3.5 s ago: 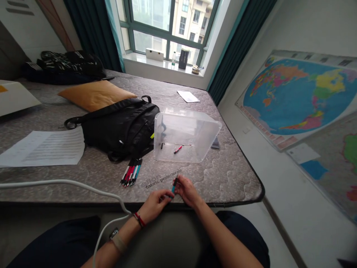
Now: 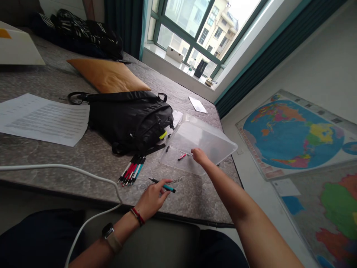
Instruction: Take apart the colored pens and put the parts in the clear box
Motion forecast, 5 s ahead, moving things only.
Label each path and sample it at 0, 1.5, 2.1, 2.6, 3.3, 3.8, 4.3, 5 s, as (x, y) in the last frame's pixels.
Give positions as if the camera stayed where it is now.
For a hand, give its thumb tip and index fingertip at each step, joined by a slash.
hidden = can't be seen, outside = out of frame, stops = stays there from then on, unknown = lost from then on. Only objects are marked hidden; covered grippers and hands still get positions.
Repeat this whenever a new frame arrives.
teal pen: (165, 186) (161, 181) (161, 183) (161, 185) (161, 186) (162, 187) (162, 189) (164, 199)
left hand: (169, 191)/(173, 182) (167, 186)/(169, 180) (168, 187)/(166, 182) (169, 190)/(167, 184) (168, 191)/(168, 186) (168, 192)/(168, 187) (169, 193)/(168, 189) (170, 198)/(167, 197)

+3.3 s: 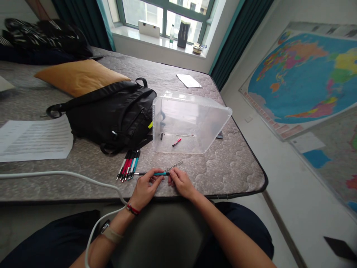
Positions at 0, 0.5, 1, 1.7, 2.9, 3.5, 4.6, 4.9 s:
teal pen: (156, 174) (157, 175) (158, 177) (163, 188) (192, 205) (181, 220) (172, 209) (154, 205)
left hand: (163, 177)/(164, 173) (164, 178)/(164, 173) (165, 179)/(166, 175) (165, 184)/(165, 183) (194, 201)/(190, 193) (180, 220)/(181, 205) (172, 204)/(161, 177) (160, 202)/(157, 178)
right hand: (171, 172)/(169, 180) (171, 170)/(170, 180) (172, 171)/(170, 179) (170, 186)/(170, 191) (199, 195)/(190, 199) (191, 203)/(186, 208) (180, 215)/(176, 216) (160, 229)/(164, 225)

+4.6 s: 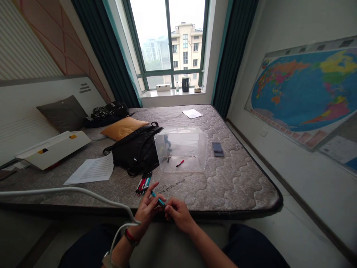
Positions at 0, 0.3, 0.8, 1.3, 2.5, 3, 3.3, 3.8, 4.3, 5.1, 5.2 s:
teal pen: (158, 199) (150, 197) (138, 183) (139, 182) (138, 186) stops
red pen barrel: (180, 164) (180, 164) (180, 164) (180, 164) (180, 164) (181, 162) hidden hidden hidden (173, 168) (168, 176)
left hand: (158, 195)/(157, 182) (154, 197)/(155, 184) (137, 183)/(139, 170) (137, 184)/(141, 174) (179, 167)/(180, 165) (180, 163)/(179, 164) (177, 164)/(177, 163) (177, 160)/(176, 158) unknown
right hand: (165, 207)/(167, 213) (155, 221)/(160, 221) (172, 196)/(173, 205) (175, 191)/(175, 200) (195, 186)/(196, 182) stops

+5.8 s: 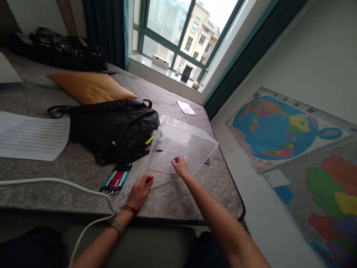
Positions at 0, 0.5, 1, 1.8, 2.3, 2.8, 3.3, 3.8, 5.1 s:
right hand: (173, 165)/(173, 164) (170, 159)/(169, 156) (153, 176)/(151, 176) (185, 158)/(182, 158) (185, 156)/(183, 157) (184, 159)/(182, 160) (166, 167)/(167, 168) (151, 177)/(152, 177) (165, 178)/(165, 170)

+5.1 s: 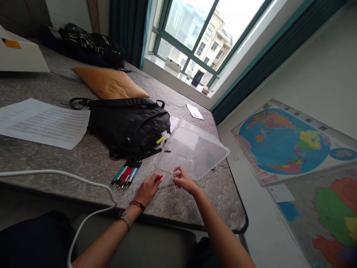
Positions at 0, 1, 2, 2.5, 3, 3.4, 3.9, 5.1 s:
thin white ink refill: (183, 158) (183, 158) (182, 163) (182, 165) (164, 168) stops
right hand: (175, 180)/(175, 172) (169, 173)/(166, 175) (187, 160)/(185, 161) (185, 166)/(182, 165) (176, 162)/(176, 161) (169, 159)/(170, 157) (169, 160)/(170, 158) unknown

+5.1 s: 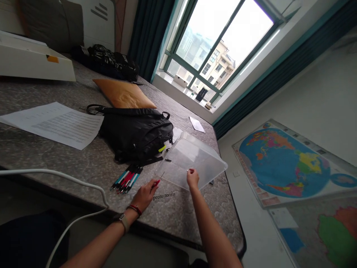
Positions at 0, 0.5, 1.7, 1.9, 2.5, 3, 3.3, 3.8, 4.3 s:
red pen barrel: (156, 183) (157, 185) (147, 197) (150, 190) (148, 189) (153, 188) (166, 218) outside outside
thin white ink refill: (162, 176) (164, 180) (158, 195) (161, 186) (157, 183) (161, 180) (172, 211) outside outside
black pen grip with tip: (168, 160) (168, 160) (168, 160) (168, 160) (168, 165) (172, 178) (192, 235) outside outside
left hand: (158, 187)/(159, 184) (158, 188)/(160, 187) (150, 200)/(152, 200) (151, 193)/(153, 194) (150, 190)/(152, 191) (155, 192)/(157, 189) (168, 224)/(169, 220) outside outside

